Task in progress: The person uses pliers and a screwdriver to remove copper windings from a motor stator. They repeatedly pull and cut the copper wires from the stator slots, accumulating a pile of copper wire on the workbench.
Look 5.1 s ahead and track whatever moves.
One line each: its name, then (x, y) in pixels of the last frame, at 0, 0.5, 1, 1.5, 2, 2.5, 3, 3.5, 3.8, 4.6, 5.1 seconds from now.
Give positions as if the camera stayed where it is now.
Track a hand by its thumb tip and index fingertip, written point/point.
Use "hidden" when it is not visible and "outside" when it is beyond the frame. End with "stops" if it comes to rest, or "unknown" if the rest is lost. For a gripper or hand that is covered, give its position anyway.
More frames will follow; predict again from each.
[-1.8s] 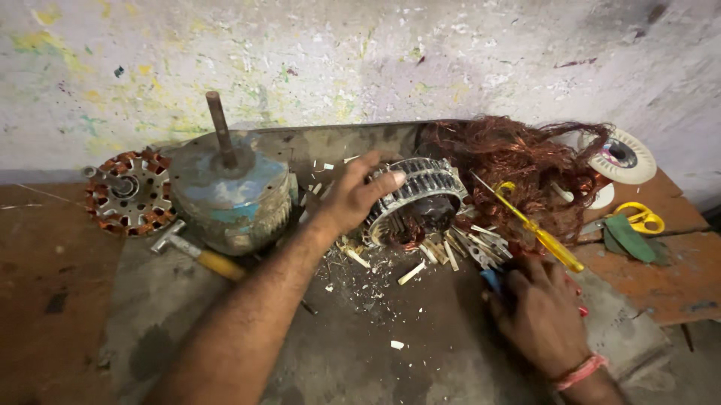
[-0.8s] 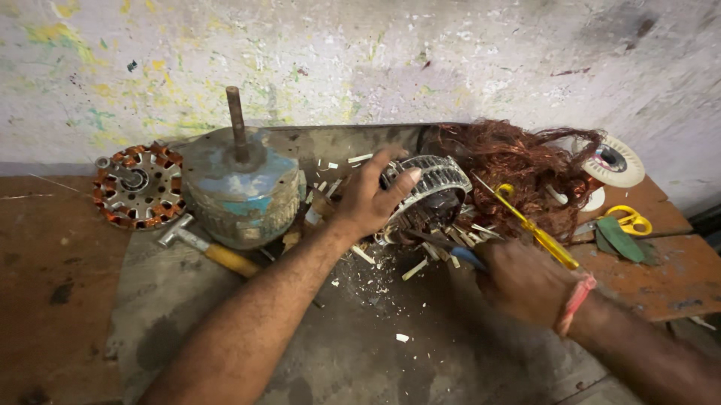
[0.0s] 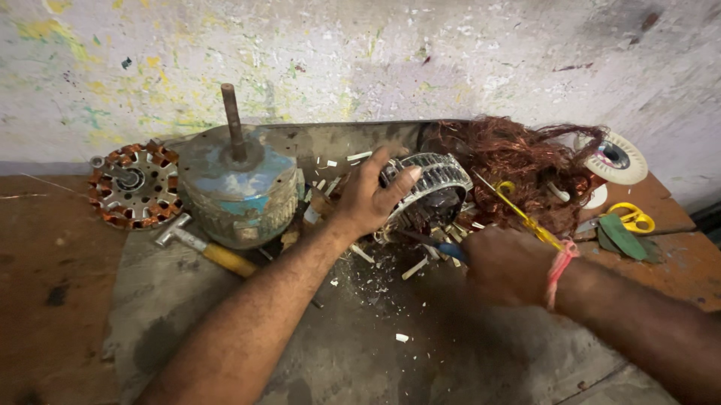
slotted motor stator ring: (426, 197) (428, 195) (428, 193) (417, 195) (414, 190) (423, 190) (423, 192) (416, 186) (420, 186) (433, 187) (435, 188)
blue-handled pliers: (442, 247) (439, 249) (437, 251) (439, 253) (440, 244) (455, 268) (429, 282) (435, 231) (444, 258) (429, 243) (419, 236)
left hand: (410, 175)/(403, 148) (413, 177)/(407, 157) (437, 200)/(410, 153) (411, 190)/(410, 150) (409, 181)/(401, 146) (421, 197)/(409, 154) (421, 200)/(412, 165) (417, 186)/(404, 146) (424, 196)/(408, 157) (445, 194)/(416, 159) (448, 199)/(415, 156)
right hand: (472, 268)/(484, 266) (439, 287)/(462, 270) (449, 284)/(467, 277) (445, 279)/(448, 268) (447, 263)/(451, 270) (472, 292)/(448, 293) (451, 294)/(420, 306) (457, 263)/(451, 262) (472, 292)/(448, 285) (443, 286)/(454, 287) (451, 284)/(466, 280)

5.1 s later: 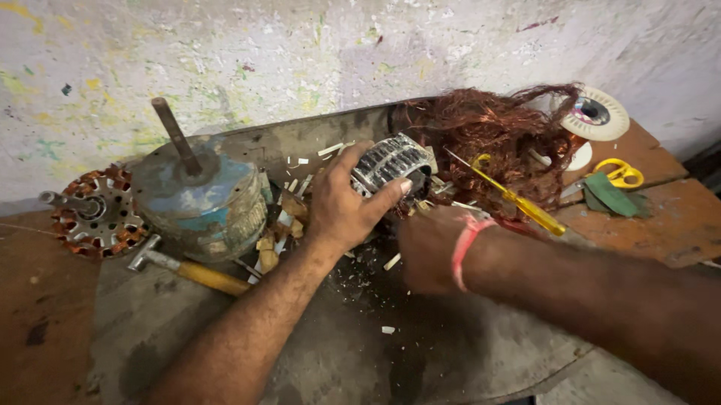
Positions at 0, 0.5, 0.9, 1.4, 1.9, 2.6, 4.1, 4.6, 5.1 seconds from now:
slotted motor stator ring: (392, 174) (375, 174) (380, 176) (380, 178) (388, 179) (383, 179) stops
blue-handled pliers: (387, 225) (377, 219) (388, 222) (381, 222) (384, 236) (424, 270) (402, 250) (412, 242) (457, 240)
left hand: (405, 184)/(369, 143) (366, 165)/(359, 141) (379, 181)/(365, 147) (380, 179)/(364, 148) (386, 189)/(374, 148) (385, 186)/(369, 154) (389, 185)/(371, 144) (382, 183)/(367, 152) (377, 181)/(362, 143)
right hand: (427, 270)/(442, 263) (392, 229)/(381, 243) (405, 251)/(394, 240) (387, 225)/(372, 232) (391, 206)/(374, 206) (438, 301)/(418, 302) (430, 264)/(407, 270) (438, 265)/(410, 257) (467, 266)/(487, 267)

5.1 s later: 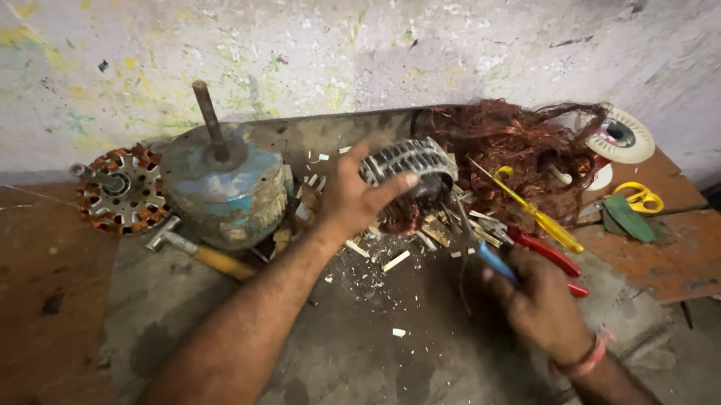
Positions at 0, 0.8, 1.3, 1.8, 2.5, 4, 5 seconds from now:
slotted motor stator ring: (409, 180) (411, 176) (412, 178) (409, 176) (392, 172) (401, 175) (408, 180)
blue-handled pliers: (479, 250) (473, 250) (473, 250) (473, 250) (473, 250) (473, 250) (505, 242)
yellow screwdriver: (530, 209) (502, 269) (469, 266) (455, 247) (437, 273) (545, 206) (515, 197)
left hand: (410, 183)/(394, 146) (415, 193)/(400, 138) (416, 197)/(398, 143) (412, 191)/(398, 141) (390, 163)/(373, 133) (395, 173)/(387, 135) (407, 201)/(399, 141)
right hand: (486, 276)/(506, 279) (523, 311)/(520, 277) (506, 307)/(479, 268) (484, 272)/(465, 253) (444, 307)/(444, 271) (588, 237)/(581, 213) (529, 246)/(516, 246)

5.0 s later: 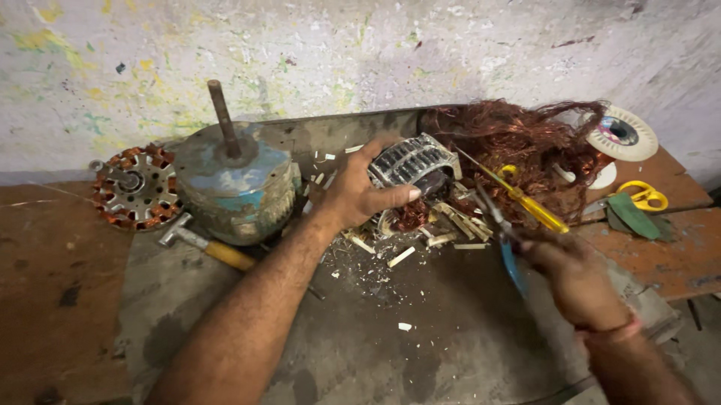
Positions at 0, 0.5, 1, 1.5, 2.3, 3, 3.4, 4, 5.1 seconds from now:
blue-handled pliers: (507, 240) (469, 265) (435, 235) (415, 236) (409, 223) (409, 239) (400, 219) (406, 234) (398, 222)
right hand: (531, 243)/(518, 244) (476, 293)/(474, 279) (450, 269)/(462, 276) (423, 254)/(434, 248) (427, 267)/(439, 264) (424, 227)/(413, 243) (413, 266)/(426, 266) (421, 223)/(407, 240) (406, 254)/(412, 246)

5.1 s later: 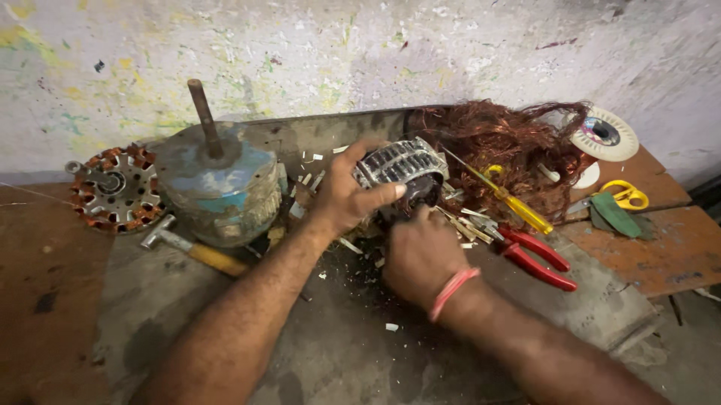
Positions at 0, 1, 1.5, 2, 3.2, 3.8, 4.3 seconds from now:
slotted motor stator ring: (400, 180) (402, 183) (405, 184) (410, 185) (410, 198) (387, 204) (397, 185)
blue-handled pliers: (385, 223) (482, 258) stops
left hand: (397, 193)/(393, 150) (393, 200)/(385, 134) (393, 197)/(393, 144) (407, 191)/(386, 139) (414, 219)/(387, 144) (364, 131)/(336, 110) (404, 201)/(410, 138)
right hand: (393, 255)/(399, 247) (397, 236)/(409, 205) (402, 250)/(407, 216) (405, 241)/(412, 218) (425, 236)/(429, 231) (406, 258)/(416, 227) (446, 221)/(456, 208)

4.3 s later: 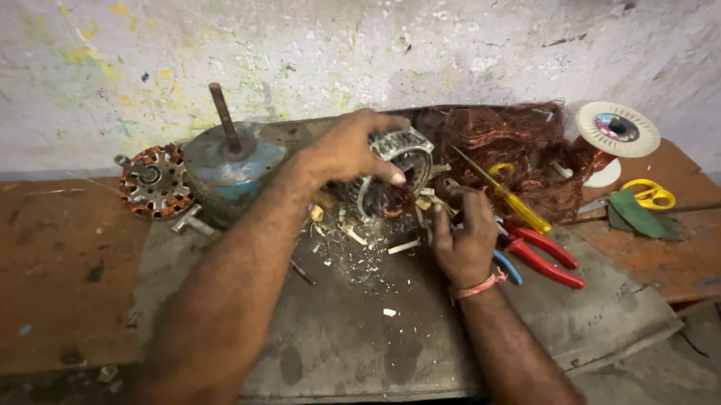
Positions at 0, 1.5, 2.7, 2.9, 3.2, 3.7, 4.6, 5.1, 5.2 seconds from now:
blue-handled pliers: (501, 260) (473, 251) (420, 251) (422, 250) (420, 253) (398, 268) (417, 242) (411, 229) (410, 229)
left hand: (399, 185)/(409, 128) (399, 166)/(384, 125) (403, 167)/(383, 125) (405, 168)/(383, 122) (403, 156)/(383, 122) (406, 158)/(382, 121) (403, 167)/(384, 125) (399, 157)/(381, 120) (399, 160)/(381, 120)
right hand: (440, 206)/(448, 192) (458, 260)/(477, 249) (431, 249)/(410, 247) (435, 251)/(413, 249) (418, 256)/(415, 257) (381, 279)/(381, 274) (425, 235)/(410, 245) (403, 264)/(422, 251) (402, 264)/(419, 248)

